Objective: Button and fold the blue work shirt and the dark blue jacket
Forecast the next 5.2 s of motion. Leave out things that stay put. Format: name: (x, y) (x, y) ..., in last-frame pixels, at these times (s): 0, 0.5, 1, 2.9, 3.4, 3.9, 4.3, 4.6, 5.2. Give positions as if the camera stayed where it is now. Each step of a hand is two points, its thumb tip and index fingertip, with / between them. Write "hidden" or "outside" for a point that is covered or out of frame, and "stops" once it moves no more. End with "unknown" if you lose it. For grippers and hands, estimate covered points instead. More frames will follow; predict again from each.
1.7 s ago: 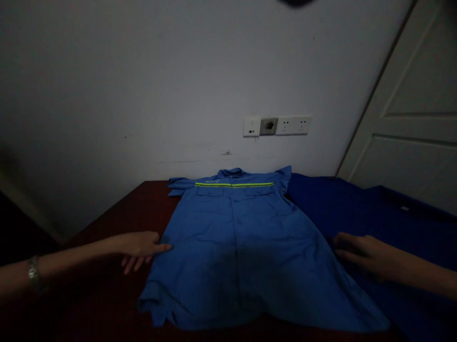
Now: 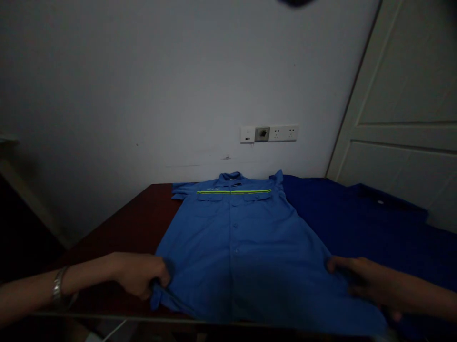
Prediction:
left hand: (145, 296)/(157, 303) (194, 231)/(195, 235) (218, 197)/(215, 192) unknown
right hand: (352, 287)/(329, 267) (304, 239)/(300, 235) (232, 199)/(233, 192) (171, 206)/(169, 207) unknown

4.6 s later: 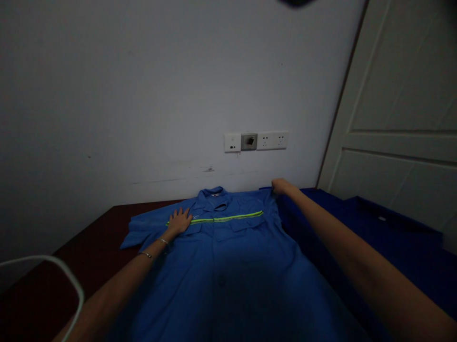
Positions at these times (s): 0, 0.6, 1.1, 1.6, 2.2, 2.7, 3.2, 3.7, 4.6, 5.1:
left hand: (191, 215)/(188, 209) (191, 215)/(189, 209) (192, 215)/(189, 210) (192, 215)/(189, 210) (184, 212)/(182, 208) (185, 211)/(186, 205) (155, 218)/(158, 212) (174, 232)/(175, 221) (191, 246)/(196, 230) (159, 250)/(163, 235)
right hand: (276, 192)/(273, 190) (264, 178)/(265, 176) (288, 193)/(288, 193) (289, 189)/(290, 191) (297, 196)/(297, 196) (233, 206)/(234, 199) (246, 201)/(246, 198) (227, 221)/(231, 211) (193, 297)/(190, 260) (191, 293)/(187, 264)

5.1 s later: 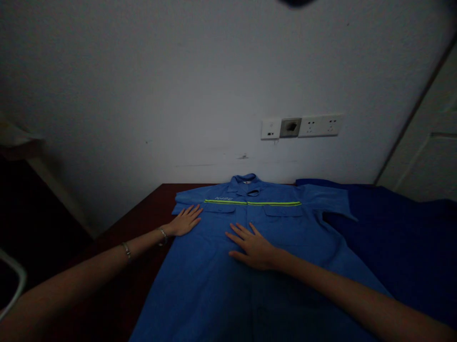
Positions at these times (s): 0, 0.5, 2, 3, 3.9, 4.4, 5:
blue work shirt with yellow stripe: (252, 253) (253, 261) (253, 273) (252, 277) (261, 254) (260, 249) (260, 249)
left hand: (200, 220)/(202, 209) (203, 229)/(208, 216) (141, 320)/outside (208, 241)/(196, 257) (326, 202)/(305, 205) (321, 197)/(316, 205) (332, 207)/(318, 216)
right hand: (232, 256)/(226, 234) (202, 319)/(197, 273) (170, 297)/(169, 269) (295, 260)/(279, 247) outside outside outside

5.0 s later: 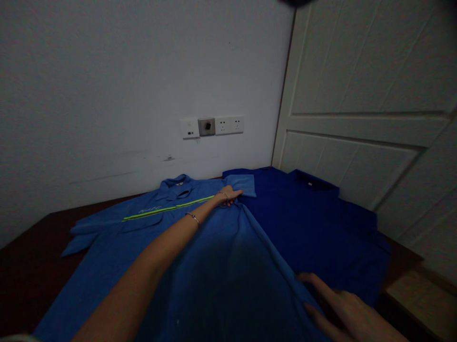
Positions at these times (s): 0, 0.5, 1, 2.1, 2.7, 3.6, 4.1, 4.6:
blue work shirt with yellow stripe: (186, 254) (185, 254) (180, 261) (180, 273) (184, 262) (184, 238) stops
left hand: (243, 192)/(235, 202) (243, 195)/(244, 201) (214, 214)/(212, 204) (215, 219)/(212, 208) (209, 207)/(210, 207) (205, 186)/(204, 182) (214, 185)/(209, 181) (211, 186)/(208, 179)
right hand: (311, 307)/(293, 283) (317, 310)/(297, 287) (223, 262)/(220, 233) outside outside/(198, 313) (243, 174)/(245, 174) (245, 174)/(246, 178) (245, 169)/(246, 171)

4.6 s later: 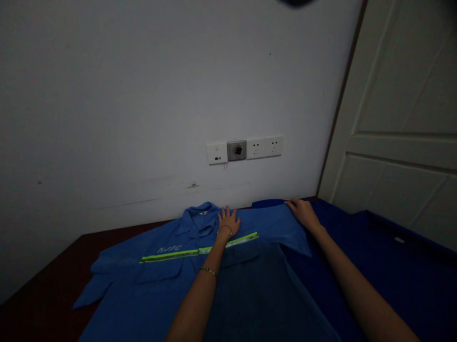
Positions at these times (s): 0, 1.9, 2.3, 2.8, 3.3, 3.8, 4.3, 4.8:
blue work shirt with yellow stripe: (204, 290) (197, 301) (207, 298) (206, 299) (205, 299) (204, 292) stops
right hand: (285, 202)/(286, 204) (108, 330)/(105, 307) outside/(68, 322) outside/(54, 335) (181, 219)/(183, 228) (242, 204)/(238, 210) (230, 207)/(232, 210) (199, 229)/(203, 216)

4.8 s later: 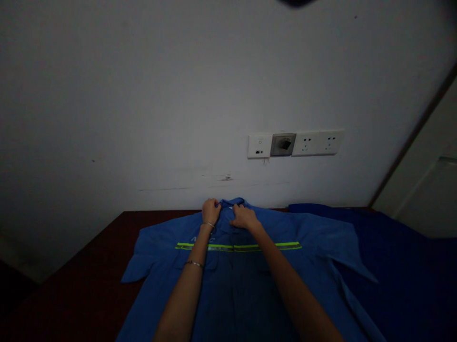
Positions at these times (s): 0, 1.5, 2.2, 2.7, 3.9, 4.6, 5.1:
right hand: (231, 223)/(235, 210) (275, 226)/(273, 225) (252, 207)/(249, 202) (258, 205)/(248, 198) (251, 198)/(250, 196) (230, 213)/(229, 208) (230, 217)/(227, 207)

